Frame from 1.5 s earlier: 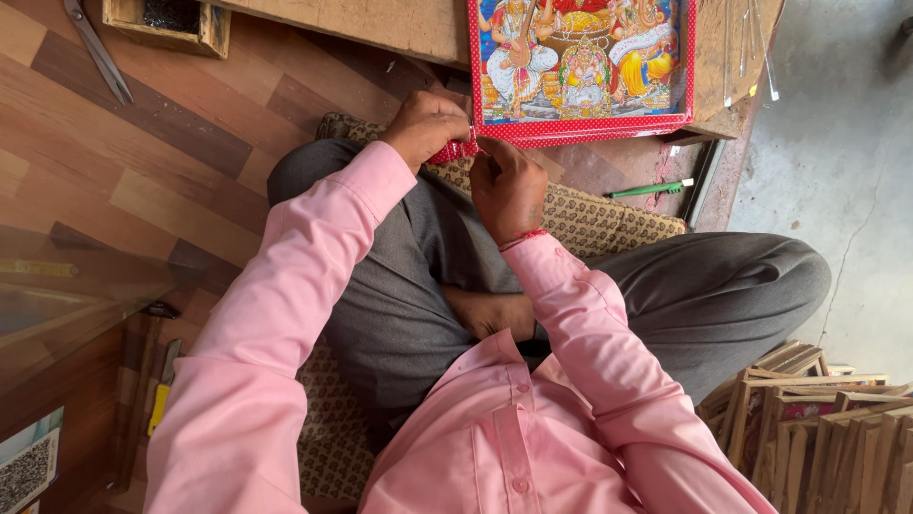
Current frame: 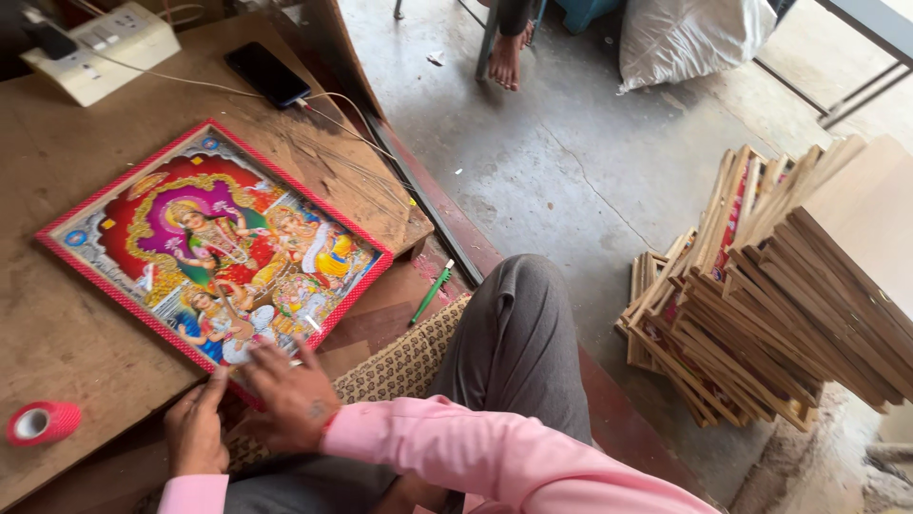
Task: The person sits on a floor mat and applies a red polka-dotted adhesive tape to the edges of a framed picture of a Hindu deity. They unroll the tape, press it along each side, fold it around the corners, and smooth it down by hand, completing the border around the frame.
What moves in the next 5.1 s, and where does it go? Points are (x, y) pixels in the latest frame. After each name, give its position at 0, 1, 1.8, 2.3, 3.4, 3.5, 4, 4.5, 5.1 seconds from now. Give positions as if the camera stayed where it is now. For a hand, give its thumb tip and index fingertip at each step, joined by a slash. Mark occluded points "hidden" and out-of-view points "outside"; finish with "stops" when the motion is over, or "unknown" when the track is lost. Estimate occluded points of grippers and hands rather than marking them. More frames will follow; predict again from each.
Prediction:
framed deity picture with red polka-dot border: (217, 257) (238, 281) (251, 287) (242, 333) (218, 361) (215, 359) (221, 348) (231, 359) (207, 408)
left hand: (220, 371)/(231, 373) (234, 372)/(233, 374) (141, 378)/(140, 376) (227, 382)/(233, 373) (153, 308)/(146, 327) (163, 301)/(146, 328) (160, 277)/(128, 294) (164, 278)/(144, 272) outside
right hand: (253, 420)/(250, 362) (333, 309)/(333, 287) (411, 308)/(370, 273) (281, 329)/(214, 316) (211, 330)/(215, 295) (192, 316)/(209, 291) (175, 287)/(208, 275) (195, 395)/(155, 383) (183, 410)/(149, 395)

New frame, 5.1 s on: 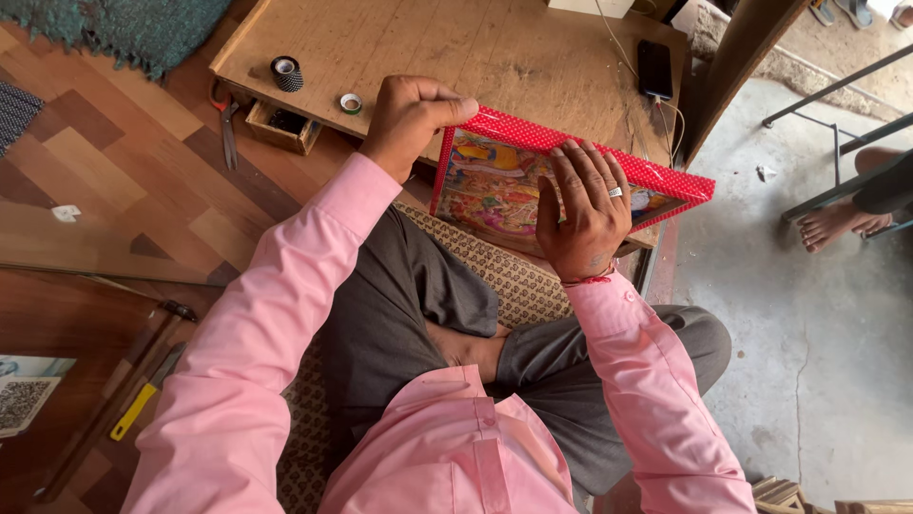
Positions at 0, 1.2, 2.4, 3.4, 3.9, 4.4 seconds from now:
framed deity picture with red polka-dot border: (549, 190) (566, 180) (557, 182) (568, 181) (561, 182) (568, 187)
left hand: (472, 106)/(468, 113) (478, 90)/(471, 100) (476, 83)/(469, 96) (488, 90)/(480, 97) (481, 93)/(476, 94) (489, 95)/(496, 88)
right hand: (549, 175)/(557, 149) (601, 172)/(630, 147) (683, 164)/(719, 139) (597, 162)/(605, 135) (584, 150)/(593, 127) (577, 157)/(589, 143)

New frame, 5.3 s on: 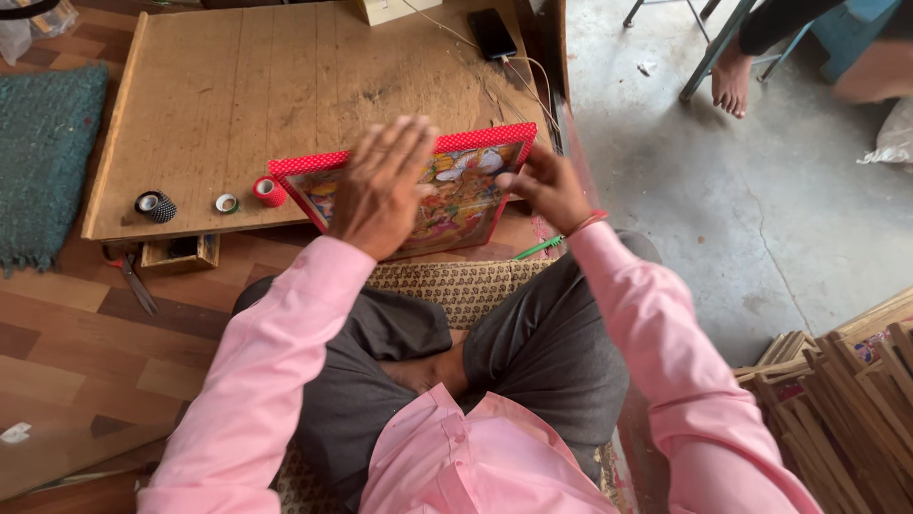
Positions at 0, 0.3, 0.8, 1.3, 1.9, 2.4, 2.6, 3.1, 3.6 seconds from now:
framed deity picture with red polka-dot border: (414, 193) (394, 203) (360, 202) (344, 204) (325, 209) (342, 212) (372, 204) (386, 196) (390, 195)
left hand: (432, 179)/(429, 126) (494, 157)/(496, 129) (407, 126)/(421, 121) (367, 123)/(354, 130) (331, 152)/(319, 91) (366, 171)/(358, 138) (300, 192)/(284, 166) (270, 167)/(239, 153) (251, 156)/(263, 162)
right hand: (500, 180)/(511, 140) (468, 190)/(470, 169) (405, 185)/(411, 154) (379, 193)/(396, 175) (360, 198)/(375, 164) (384, 106)/(375, 117) (428, 89)/(416, 112) (472, 73)/(453, 100) (487, 89)/(466, 111)

